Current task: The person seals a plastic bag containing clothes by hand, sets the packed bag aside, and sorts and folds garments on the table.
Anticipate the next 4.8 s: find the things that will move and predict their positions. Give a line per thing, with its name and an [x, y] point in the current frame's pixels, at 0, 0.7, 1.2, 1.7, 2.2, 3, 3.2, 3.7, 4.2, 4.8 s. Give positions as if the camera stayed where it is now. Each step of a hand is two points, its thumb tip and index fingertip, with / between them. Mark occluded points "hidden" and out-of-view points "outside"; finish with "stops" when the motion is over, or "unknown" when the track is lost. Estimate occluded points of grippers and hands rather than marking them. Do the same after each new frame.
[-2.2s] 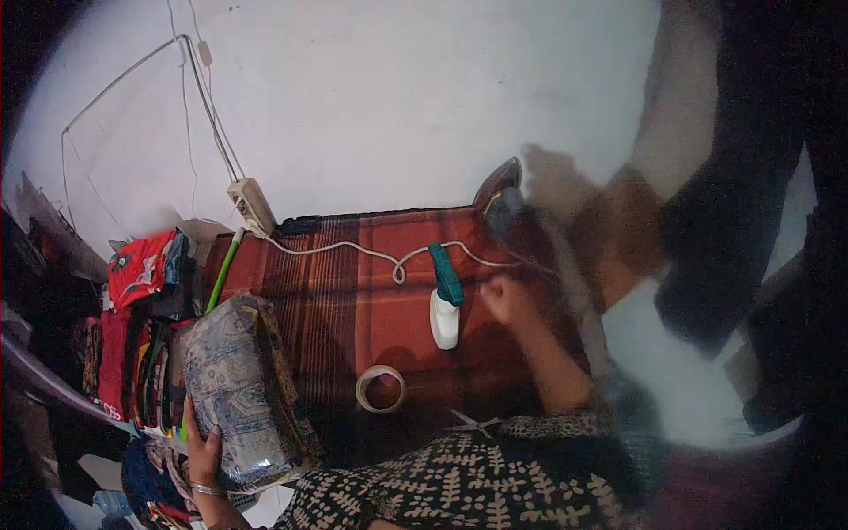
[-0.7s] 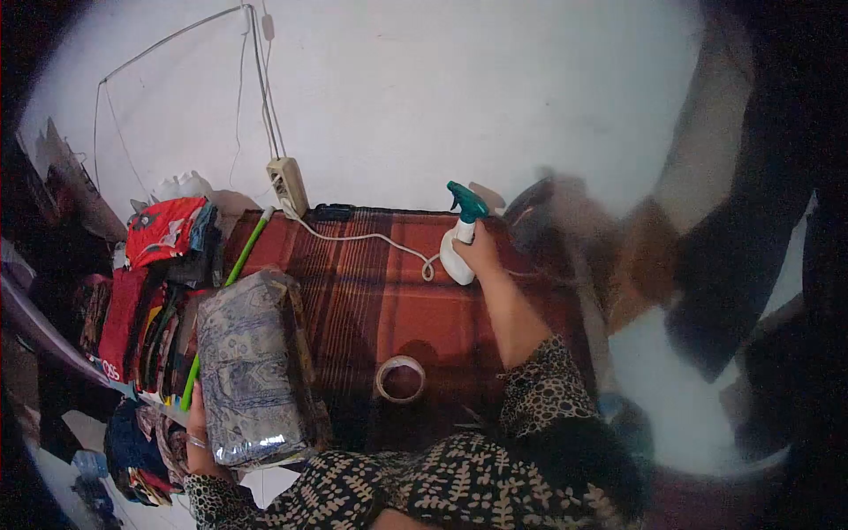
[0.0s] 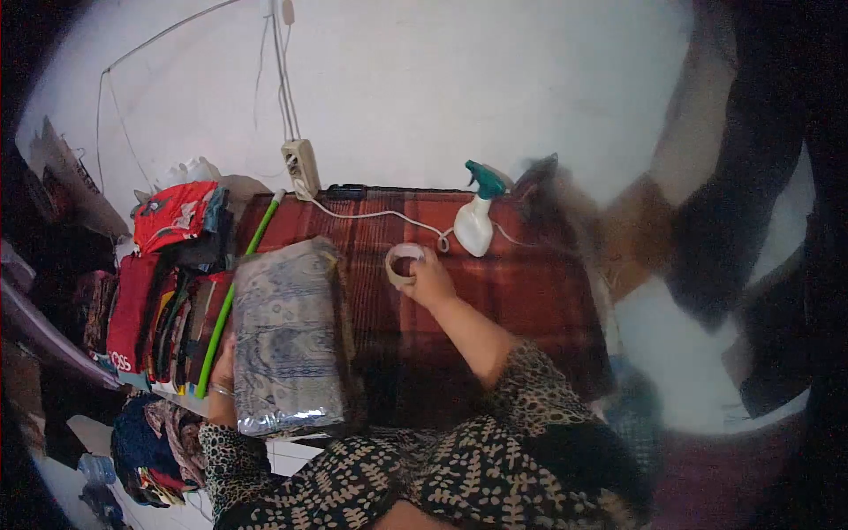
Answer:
plastic bag packed with folded clothes: [294, 339] [300, 342] [392, 380] [580, 359] [585, 326] stops
roll of packing tape: [405, 265] [394, 257] [394, 257] [394, 257] [394, 257] [394, 257] [394, 257] [394, 257] [424, 275] [486, 318]
scissors: [502, 385] [502, 385] [502, 385] [502, 385] [502, 385] [483, 373] [461, 378] hidden hidden hidden
right hand: [401, 283]/[412, 272] [349, 321]/[349, 317] [471, 359]/[425, 358] [643, 354]/[614, 350] [649, 329]/[633, 328] [494, 393]/[495, 387] [471, 396]/[473, 395] [431, 310]/[444, 285] [384, 289]/[402, 265] [441, 326]/[462, 305]

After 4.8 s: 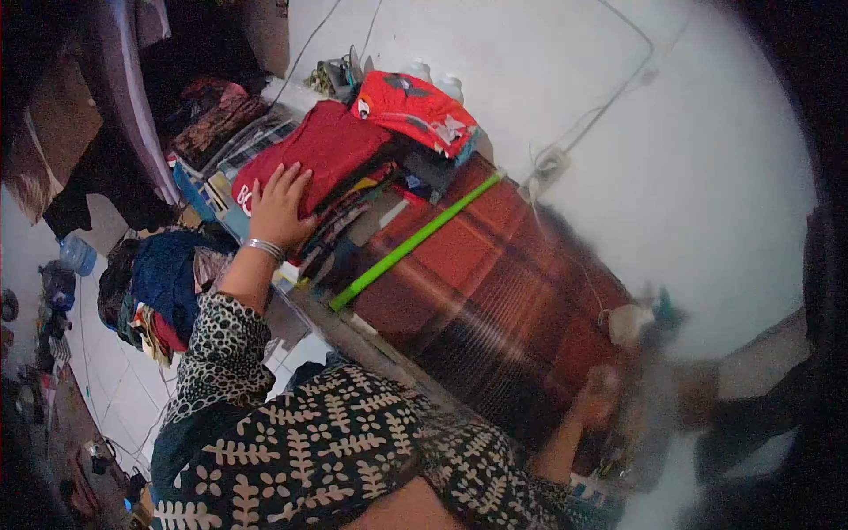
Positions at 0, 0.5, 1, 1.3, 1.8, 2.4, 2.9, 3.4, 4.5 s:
stack of folded red and black clothes: [415, 117] [415, 117] [415, 117] [416, 121] [419, 137] [414, 130] [418, 124] [414, 116] [482, 174]
folded dark gray garment: hidden hidden hidden hidden hidden [343, 103] [349, 86] [351, 80] [400, 100]
left hand: [311, 218]/[308, 170] [316, 217]/[309, 170] [332, 132]/[314, 136] [369, 87]/[352, 95] [360, 106]/[366, 129] [344, 90]/[353, 99] [356, 90]/[368, 100] [359, 83]/[373, 98] [376, 67]/[391, 79]
right hand: [596, 377]/[618, 372] [538, 360]/[543, 355] [485, 233]/[485, 230] [480, 189]/[473, 194] [466, 155]/[456, 157] [477, 153]/[468, 152] [470, 141]/[463, 145] [397, 131]/[417, 99] [508, 172]/[504, 170]

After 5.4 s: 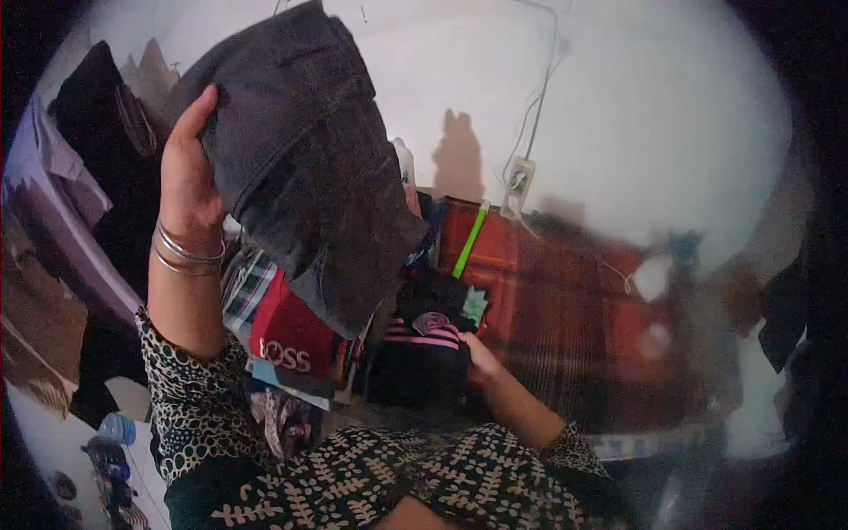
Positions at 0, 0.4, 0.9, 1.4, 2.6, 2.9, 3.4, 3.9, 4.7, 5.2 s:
stack of folded red and black clothes: [424, 342] [274, 271] stops
folded dark gray garment: [302, 166] [269, 164] [344, 192] [430, 253] [415, 249] [415, 251] [407, 249] [398, 250] [414, 256] [419, 246]
left hand: [211, 90]/[253, 80] [217, 117]/[275, 111] [324, 299]/[354, 285] [394, 351]/[396, 308] [368, 338]/[368, 317] [372, 320]/[363, 309] [366, 275]/[376, 291] [384, 280]/[405, 283] [407, 303]/[399, 284] [402, 311]/[393, 291]
right hand: [456, 332]/[440, 332] [476, 276]/[428, 318] [442, 154]/[447, 174] [489, 263]/[503, 251] [440, 274]/[443, 255] [466, 284]/[478, 265] [450, 246]/[458, 248] [463, 234]/[457, 246] [470, 258]/[488, 240] [447, 255]/[453, 230]

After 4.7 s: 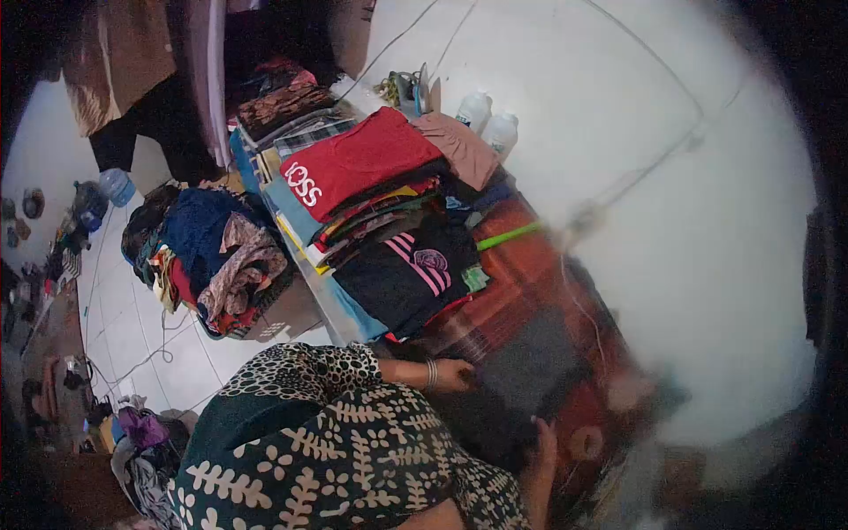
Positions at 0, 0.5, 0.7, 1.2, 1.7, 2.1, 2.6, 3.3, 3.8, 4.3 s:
folded dark gray garment: [517, 384] [526, 381] [538, 386] [550, 382] stops
left hand: [467, 391]/[472, 369] [453, 387]/[461, 366] [458, 389]/[465, 365] [460, 370]/[471, 345] [487, 375]/[508, 352] [486, 370]/[507, 347] [488, 372]/[506, 348] [472, 376]/[495, 354] [455, 392]/[470, 382] [435, 317]/[450, 294]
right hand: [533, 416]/[548, 411] [521, 393]/[540, 381] [523, 392]/[541, 381] [492, 437]/[514, 421] [489, 433]/[508, 422] [486, 429]/[505, 419] [484, 430]/[504, 419] [482, 434]/[501, 422] [515, 435]/[529, 427] [540, 369]/[546, 357]

